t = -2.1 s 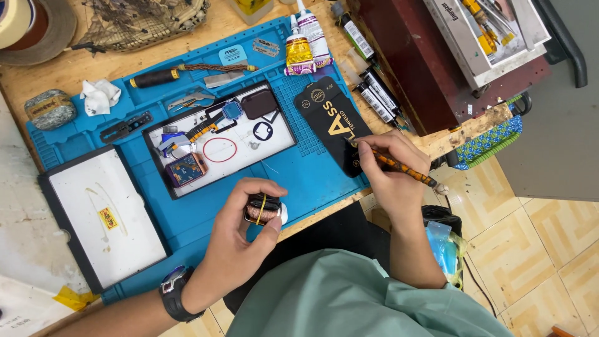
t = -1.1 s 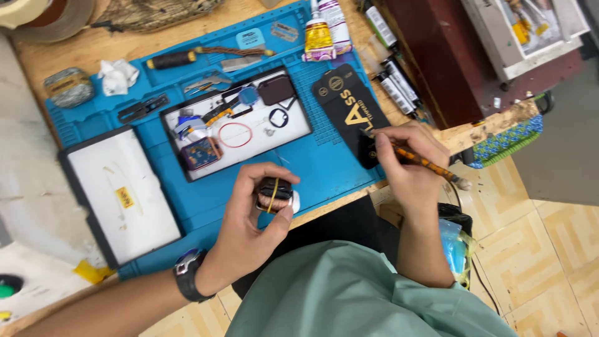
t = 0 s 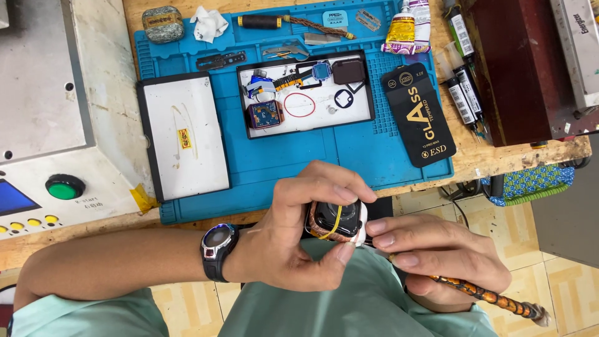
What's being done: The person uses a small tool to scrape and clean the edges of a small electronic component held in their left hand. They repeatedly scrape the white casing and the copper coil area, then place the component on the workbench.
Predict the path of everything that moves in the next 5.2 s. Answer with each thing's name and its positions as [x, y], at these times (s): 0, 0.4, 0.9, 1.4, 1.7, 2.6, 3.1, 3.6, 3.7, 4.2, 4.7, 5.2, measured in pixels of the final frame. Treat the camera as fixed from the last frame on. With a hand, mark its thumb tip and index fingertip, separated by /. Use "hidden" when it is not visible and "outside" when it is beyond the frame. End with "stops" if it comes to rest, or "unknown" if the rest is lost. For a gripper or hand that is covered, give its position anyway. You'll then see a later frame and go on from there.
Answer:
smartwatch body with yellow rubber band and white casing: [336, 219] [335, 217] [336, 219] [336, 219] [335, 216] [348, 216] [348, 213] [347, 212] [346, 212] [339, 209] [339, 210] [341, 216]
small scraper with orange patterned handle: [461, 286] [457, 286] [462, 286] [458, 288] [486, 280] [446, 238] [442, 237] [437, 237] [435, 237] [425, 235] [424, 232] [467, 238]
left hand: [348, 244]/[342, 200] [348, 240]/[341, 196] [348, 243]/[343, 198] [347, 240]/[342, 197] [349, 239]/[341, 192] [361, 242]/[360, 190] [360, 240]/[365, 216] [361, 240]/[361, 213] [362, 239]/[360, 214] [353, 235]/[351, 214] [354, 236]/[352, 215] [353, 241]/[350, 204]
right hand: [421, 288]/[404, 260] [412, 284]/[399, 256] [418, 280]/[401, 257] [411, 282]/[398, 258] [483, 296]/[433, 239] [376, 238]/[395, 210] [376, 235]/[398, 212] [374, 234]/[397, 216] [371, 232]/[395, 216] [364, 229]/[389, 215] [365, 230]/[389, 212] [536, 272]/[464, 194]

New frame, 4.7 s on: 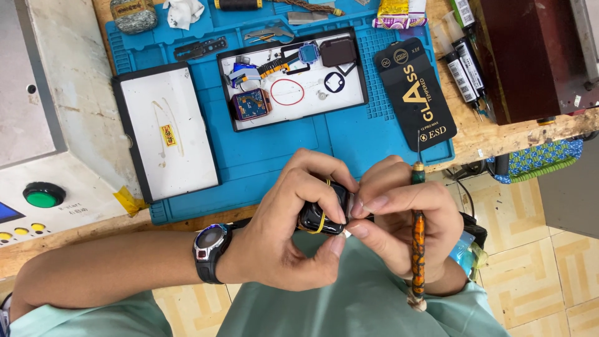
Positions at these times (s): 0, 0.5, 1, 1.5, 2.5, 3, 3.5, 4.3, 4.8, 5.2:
smartwatch body with yellow rubber band and white casing: [325, 208] [326, 215] [330, 220] [332, 220] [347, 164] [354, 161] [354, 165] [358, 193] [359, 200] [357, 199]
small scraper with orange patterned handle: [417, 227] [465, 233] [464, 264] [421, 240] [563, 209] [514, 139] [494, 127] [519, 238] [511, 260] [510, 262]
left hand: [342, 235]/[337, 213] [341, 240]/[334, 202] [344, 246]/[327, 204] [345, 245]/[329, 203] [366, 190]/[373, 138] [365, 190]/[372, 139] [369, 197]/[376, 145] [372, 225]/[386, 167] [374, 231]/[387, 173] [373, 230]/[388, 173]
right hand: [355, 227]/[379, 207] [541, 270]/[461, 184] [512, 301]/[446, 237] [372, 223]/[389, 199] outside/[547, 153] [466, 114]/[457, 114] [449, 105]/[445, 108] [493, 237]/[451, 218] [456, 248]/[430, 227] [446, 247]/[426, 227]

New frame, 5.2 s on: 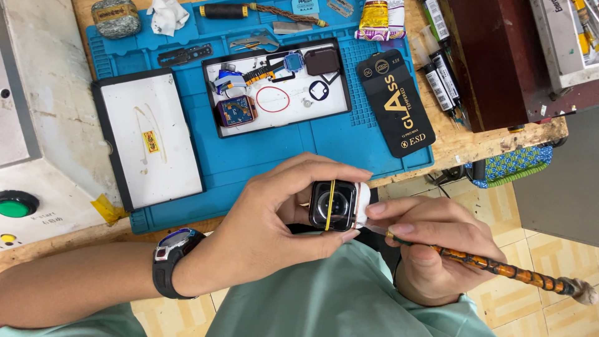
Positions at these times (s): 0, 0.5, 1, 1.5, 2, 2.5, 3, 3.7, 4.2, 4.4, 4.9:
smartwatch body with yellow rubber band and white casing: [338, 205] [337, 204] [338, 202] [338, 203] [338, 203] [333, 205] [325, 211] [319, 210] [320, 208] [320, 202] [323, 193]
small scraper with orange patterned handle: [479, 262] [478, 258] [435, 230] [430, 228] [428, 225] [415, 227] [404, 235] [397, 232] [395, 226] [395, 224] [396, 213]
left hand: [353, 235]/[366, 179] [354, 232]/[364, 178] [353, 234]/[366, 153] [352, 232]/[368, 158] [353, 231]/[370, 160] [341, 233]/[368, 165] [331, 237]/[359, 189] [324, 235]/[355, 186] [322, 234]/[355, 183] [329, 234]/[338, 179] [330, 218]/[355, 156]
right hand: [421, 250]/[404, 231] [421, 244]/[403, 227] [374, 232]/[399, 209] [367, 219]/[393, 212] [363, 215]/[390, 206] [356, 217]/[376, 208] [345, 226]/[364, 215] [341, 224]/[359, 215] [343, 222]/[360, 212] [344, 219]/[363, 210] [347, 206]/[369, 198]

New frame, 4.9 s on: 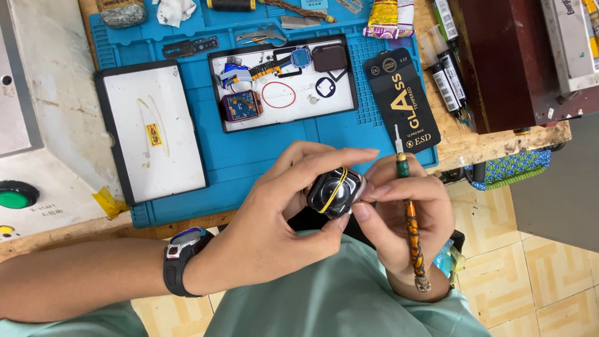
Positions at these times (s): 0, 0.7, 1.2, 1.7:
left hand: [343, 218]/[371, 155] [346, 217]/[364, 142] stops

